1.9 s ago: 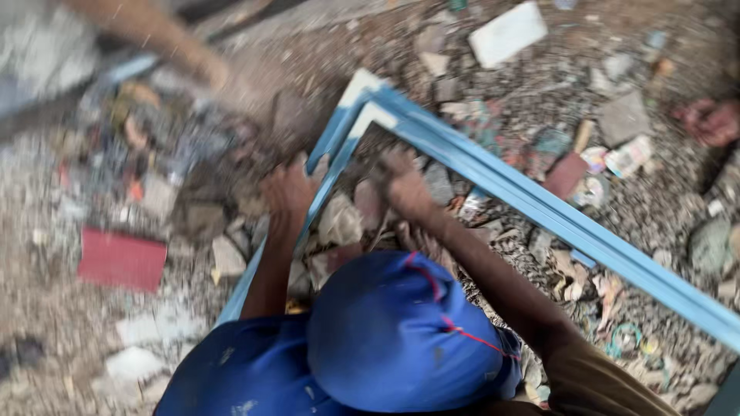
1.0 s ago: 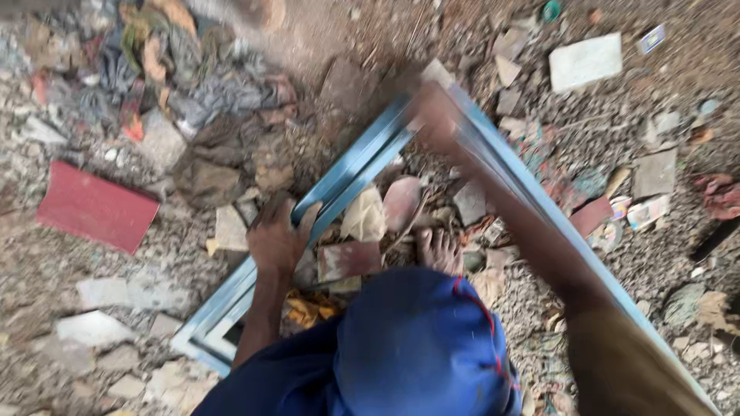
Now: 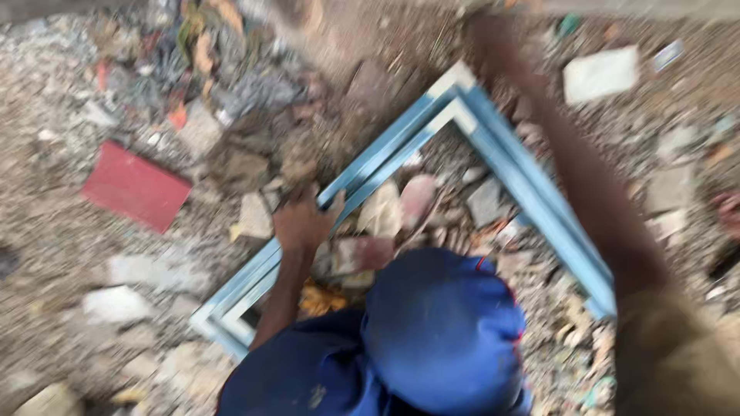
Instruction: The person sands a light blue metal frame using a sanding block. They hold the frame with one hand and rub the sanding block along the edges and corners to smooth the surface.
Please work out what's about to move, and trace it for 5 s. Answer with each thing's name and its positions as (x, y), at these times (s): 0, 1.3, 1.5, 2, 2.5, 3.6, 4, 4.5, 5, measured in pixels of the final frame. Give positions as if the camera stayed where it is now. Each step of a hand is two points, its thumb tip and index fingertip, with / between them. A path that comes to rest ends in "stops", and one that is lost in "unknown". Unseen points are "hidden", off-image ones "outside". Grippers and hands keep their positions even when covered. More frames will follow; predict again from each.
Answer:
light blue metal frame: (515, 162) (536, 153) stops
triangular metal scraper: hidden (497, 135) (508, 133) (499, 99) (495, 112) (547, 118) (548, 131) (563, 133) (567, 134)
left hand: (340, 195)/(311, 186) (429, 117)/(435, 85) (442, 121)/(430, 98) (428, 120)/(425, 92) (429, 121)/(419, 99) (507, 110)/(501, 79) (509, 87)/(527, 63) (533, 90)/(538, 72) (531, 98)/(532, 95)

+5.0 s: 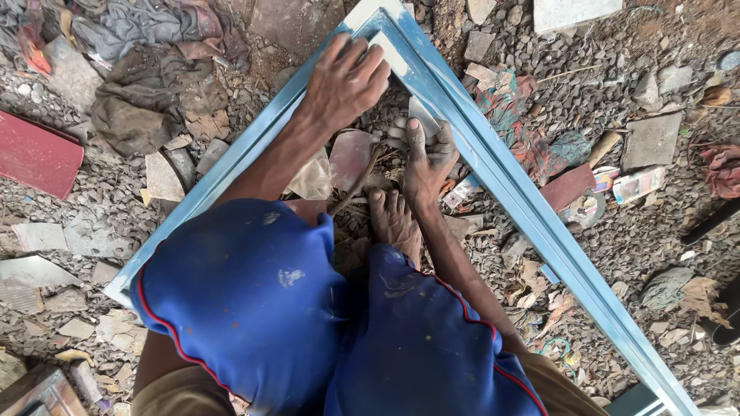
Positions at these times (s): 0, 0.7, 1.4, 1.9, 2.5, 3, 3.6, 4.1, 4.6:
triangular metal scraper: (421, 116) (396, 154) (348, 91) (343, 89) (336, 86) hidden hidden (380, 108) (329, 112)
left hand: (385, 65)/(382, 62) (379, 144)/(379, 138) (352, 106)/(352, 103) (318, 56)/(315, 52) (301, 55)/(302, 32) (298, 65)/(300, 43) (340, 111)/(343, 58) (338, 106)/(332, 58) (331, 120)/(335, 116)
right hand: (413, 120)/(414, 112) (393, 160)/(388, 151) (363, 108)/(352, 107) (378, 82)/(361, 89) (361, 74)/(348, 83) (364, 91)/(362, 104) (368, 147)/(368, 161) (388, 129)/(371, 136) (336, 143)/(337, 142)

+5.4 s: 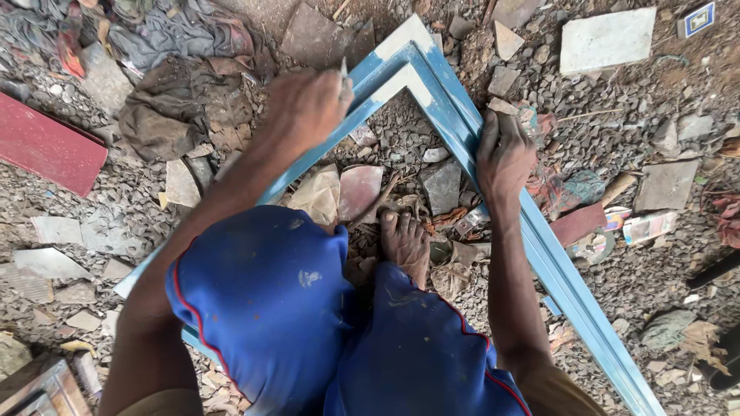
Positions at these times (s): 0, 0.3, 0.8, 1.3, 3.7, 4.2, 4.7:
triangular metal scraper: (343, 74) (376, 56) (370, 57) (364, 57) hidden (144, 114) (212, 90)
pinkish-red sanding block: (360, 192) (360, 192) (360, 192) (360, 192) (360, 192) (360, 192) (403, 177)
left hand: (344, 87)/(329, 100) (382, 57)/(365, 69) (418, 21)/(405, 43) (394, 53)/(377, 75) unknown
right hand: (495, 111)/(489, 125) (500, 103)/(493, 119) (514, 92)/(509, 104) (517, 102)/(508, 118) (490, 195)/(486, 190) (338, 238)/(357, 196) (356, 210)/(353, 209)

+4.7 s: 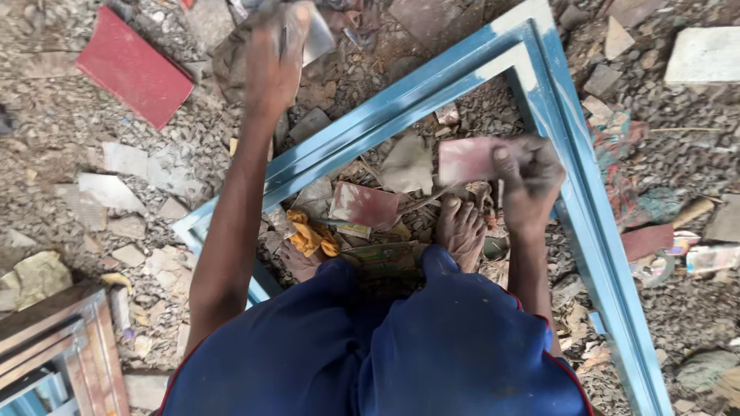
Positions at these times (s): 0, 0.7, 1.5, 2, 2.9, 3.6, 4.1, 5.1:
light blue metal frame: (567, 133) (567, 133) (557, 146) (546, 142) (537, 148) (544, 151) (547, 154) (543, 143)
triangular metal scraper: (316, 35) (295, 37) stops
pinkish-red sanding block: (469, 161) (485, 139) hidden hidden outside outside outside (436, 38)
left hand: (302, 13)/outside (465, 169)/(480, 150) (386, 65)/(382, 59) (374, 45)/(373, 46) (360, 42)/(356, 34) (369, 37)/(363, 27) (373, 39)/(370, 34) (377, 42)/(372, 41)
right hand: (499, 151)/(500, 148) (479, 166)/(491, 126) (464, 7)/outside (413, 38)/outside outside (439, 15)/outside (452, 25)/outside (426, 31)/outside

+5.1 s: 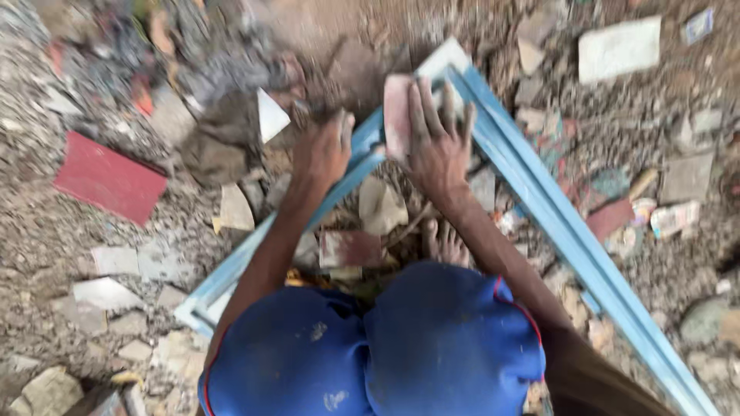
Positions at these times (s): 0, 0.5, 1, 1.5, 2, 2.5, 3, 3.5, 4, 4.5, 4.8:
light blue metal frame: (509, 153) (527, 155) (516, 143) (519, 150) (518, 153) (518, 155) (524, 152) (532, 165) (534, 156) (536, 164) (534, 163)
pinkish-red sanding block: (401, 116) (442, 55) (410, 104) (409, 92) (410, 99) (398, 115) (447, 55) (467, 85) (453, 68) (463, 104) (452, 65)
left hand: (350, 122)/(345, 119) (362, 124)/(352, 125) (361, 125)/(348, 119) (361, 125)/(346, 133) (364, 122)/(358, 122) (365, 122)/(353, 126) (405, 123)/(388, 90) (410, 114)/(395, 90) (410, 116)/(395, 100) (410, 112)/(396, 98) (414, 111)/(395, 91)
right hand: (392, 112)/(425, 57) (411, 74)/(449, 25) (422, 103)/(439, 62) (399, 123)/(425, 77) (411, 104)/(436, 66) (411, 121)/(424, 74) (428, 103)/(462, 47) (452, 108)/(468, 61) (449, 107)/(474, 55) (455, 114)/(474, 67) (438, 101)/(472, 46)

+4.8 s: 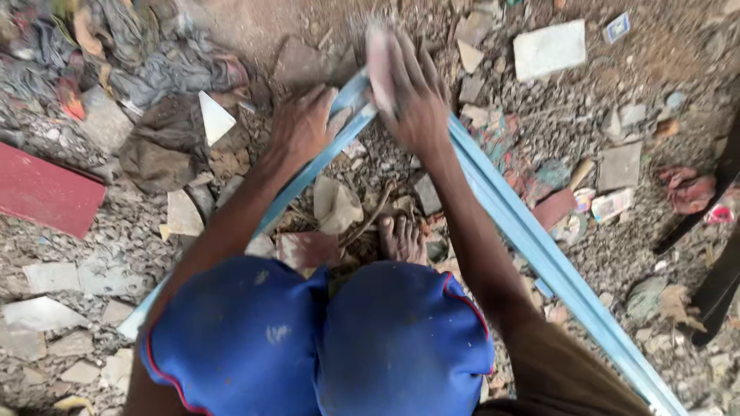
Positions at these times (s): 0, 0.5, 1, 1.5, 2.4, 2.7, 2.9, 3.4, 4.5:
light blue metal frame: (468, 156) (471, 165) (465, 152) (466, 162) (470, 172) (449, 153) (450, 156) (456, 153) (452, 146)
pinkish-red sanding block: (382, 64) (411, 77) (405, 57) (407, 79) (410, 79) (495, 193) (524, 208) (515, 194) (393, 112)
left hand: (351, 109)/(332, 90) (344, 109)/(329, 89) (346, 105)/(328, 91) (342, 113)/(325, 96) (350, 121)/(338, 75) (399, 103)/(390, 34) (424, 147)/(427, 73) (412, 168)/(426, 114) (342, 107)/(335, 77)
right hand: (372, 98)/(399, 44) (380, 100)/(396, 57) (373, 98)/(405, 51) (374, 101)/(387, 61) (392, 103)/(394, 70) (482, 210)/(503, 176) (518, 224)/(550, 199) (499, 197)/(532, 181) (400, 140)/(399, 107)

